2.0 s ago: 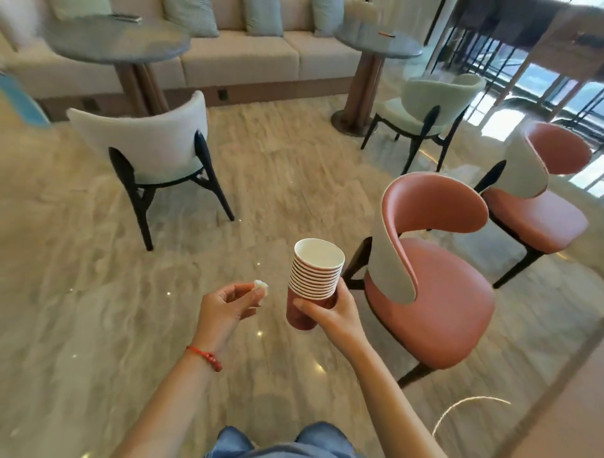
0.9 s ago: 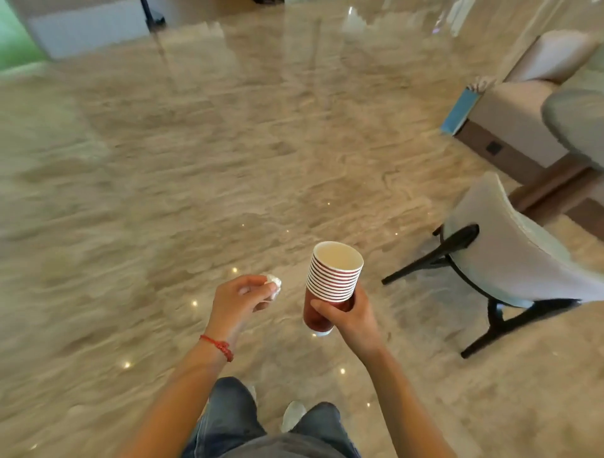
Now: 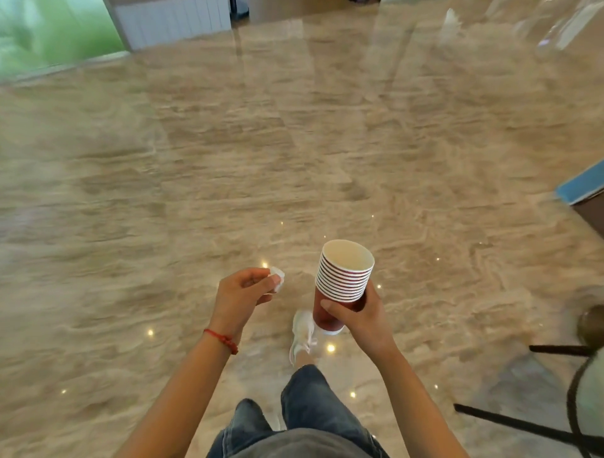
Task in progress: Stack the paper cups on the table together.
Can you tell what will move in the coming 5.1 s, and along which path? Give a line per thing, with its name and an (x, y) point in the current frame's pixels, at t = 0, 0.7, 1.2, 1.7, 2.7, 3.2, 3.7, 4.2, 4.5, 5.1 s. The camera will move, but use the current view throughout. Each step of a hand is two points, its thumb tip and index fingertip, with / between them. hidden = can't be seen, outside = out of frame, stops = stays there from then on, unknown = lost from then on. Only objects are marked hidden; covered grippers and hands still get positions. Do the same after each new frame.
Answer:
stack of red paper cups: (341, 285) (365, 107) (387, 48) (446, 13) (531, 8) outside outside outside outside outside
crumpled white paper: (277, 278) (331, 100) (359, 41) (421, 13) outside outside outside outside outside outside
left hand: (277, 276)/(277, 273) (333, 99)/(331, 97) (360, 40)/(358, 39) (421, 14)/(421, 11) outside outside outside outside outside outside
right hand: (323, 305)/(340, 278) (352, 115)/(365, 105) (373, 52)/(385, 48) (433, 16)/(443, 13) (519, 8)/(530, 9) (578, 0)/outside outside outside outside outside

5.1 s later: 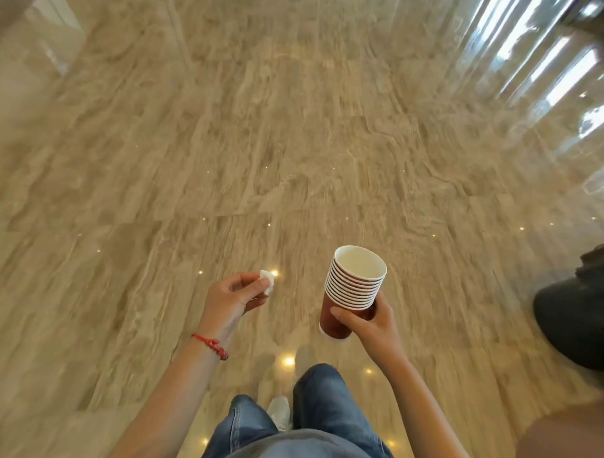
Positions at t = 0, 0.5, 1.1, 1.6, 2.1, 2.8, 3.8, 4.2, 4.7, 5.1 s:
stack of red paper cups: (351, 291) (340, 125) (326, 30) outside outside outside outside outside outside outside
crumpled white paper: (267, 281) (285, 126) (284, 26) outside outside outside outside outside outside outside
left hand: (267, 279)/(266, 277) (285, 122)/(284, 126) (284, 23)/(284, 26) outside outside outside outside outside outside outside
right hand: (332, 314)/(347, 288) (329, 138)/(337, 124) (317, 37)/(324, 31) outside outside outside outside outside outside outside

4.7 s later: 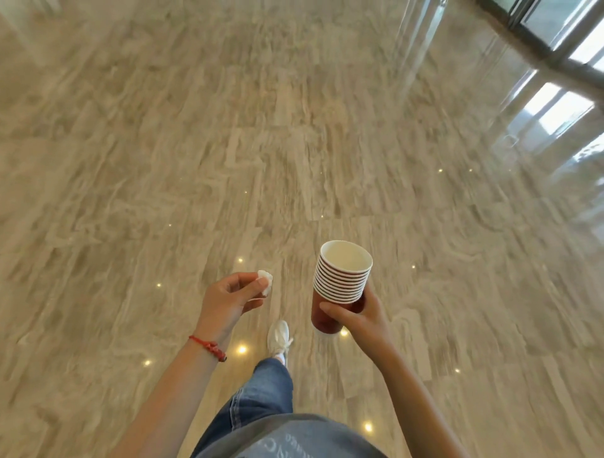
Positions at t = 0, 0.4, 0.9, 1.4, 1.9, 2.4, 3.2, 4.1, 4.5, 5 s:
stack of red paper cups: (339, 285) (343, 135) (353, 56) (343, 2) outside outside outside outside outside outside
crumpled white paper: (265, 281) (284, 130) (314, 47) outside outside outside outside outside outside outside
left hand: (265, 279)/(266, 277) (284, 127)/(284, 128) (314, 46)/(314, 46) outside outside outside outside outside outside outside
right hand: (322, 307)/(335, 278) (329, 147)/(338, 135) (343, 63)/(351, 58) (336, 9)/(342, 1) outside outside outside outside outside outside

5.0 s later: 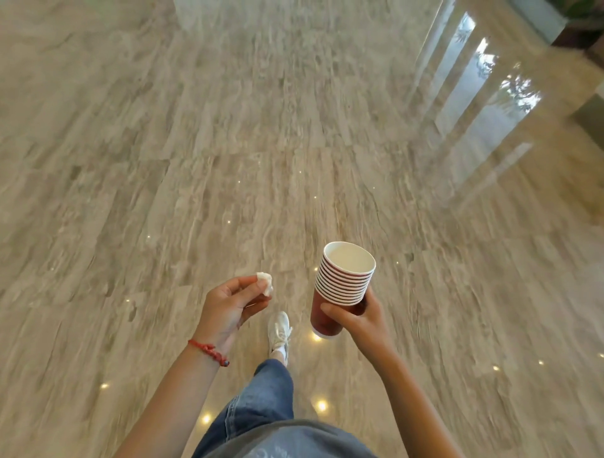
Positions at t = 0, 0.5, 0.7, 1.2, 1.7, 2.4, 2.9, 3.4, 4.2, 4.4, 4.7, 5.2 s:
stack of red paper cups: (341, 288) (330, 126) (335, 92) (332, 22) outside outside outside outside outside outside outside outside
crumpled white paper: (265, 283) (280, 110) (289, 84) (298, 17) outside outside outside outside outside outside outside outside
left hand: (265, 283)/(266, 281) (280, 105)/(281, 113) (290, 80)/(289, 85) (298, 14)/(298, 18) outside outside outside outside outside outside outside outside
right hand: (322, 309)/(335, 285) (317, 134)/(327, 127) (324, 101)/(332, 93) (324, 29)/(329, 23) outside outside outside outside outside outside outside outside

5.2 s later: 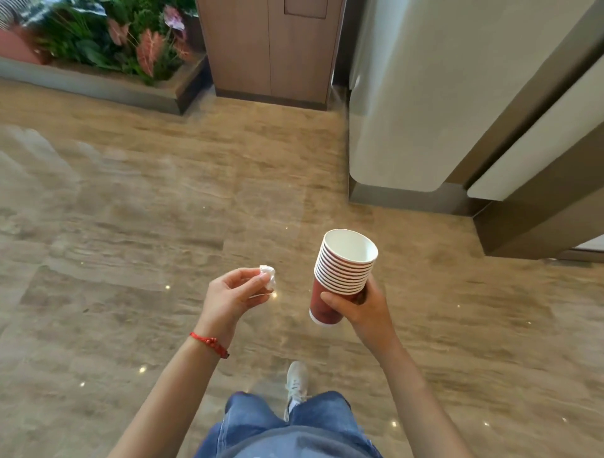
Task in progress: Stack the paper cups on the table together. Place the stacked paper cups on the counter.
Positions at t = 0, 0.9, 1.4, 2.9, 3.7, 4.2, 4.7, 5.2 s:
stack of red paper cups: (341, 276) (332, 83) (332, 29) outside outside outside outside outside
crumpled white paper: (268, 276) (285, 34) outside outside outside outside outside outside
left hand: (268, 276)/(269, 273) (287, 34)/(288, 33) outside outside outside outside outside outside
right hand: (321, 299)/(337, 275) (316, 50)/(327, 44) outside outside outside outside outside outside

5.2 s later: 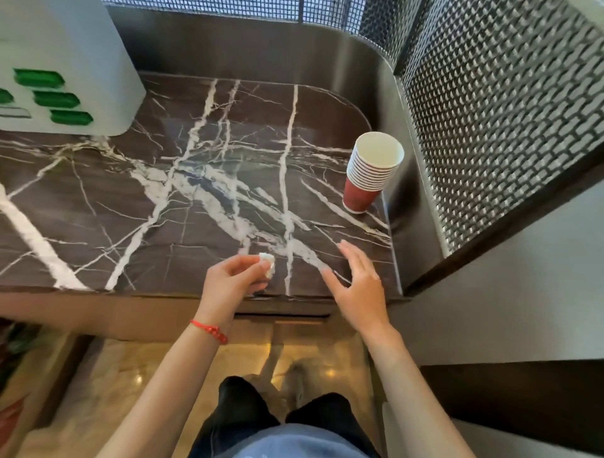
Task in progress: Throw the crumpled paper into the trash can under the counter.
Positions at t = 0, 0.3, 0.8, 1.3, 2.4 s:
crumpled white paper: (267, 264) (250, 316) (233, 380) (262, 341) (275, 307)
wooden trash bin flap: (288, 309) (288, 309) (288, 309) (288, 309) (276, 290)
left hand: (268, 259)/(269, 257) (251, 313)/(251, 311) (234, 377)/(233, 377) (262, 340)/(259, 338) (276, 304)/(274, 304)
right hand: (322, 267)/(336, 241) (308, 324)/(323, 293) (288, 380)/(303, 349) (302, 342)/(312, 320) (292, 317)/(312, 295)

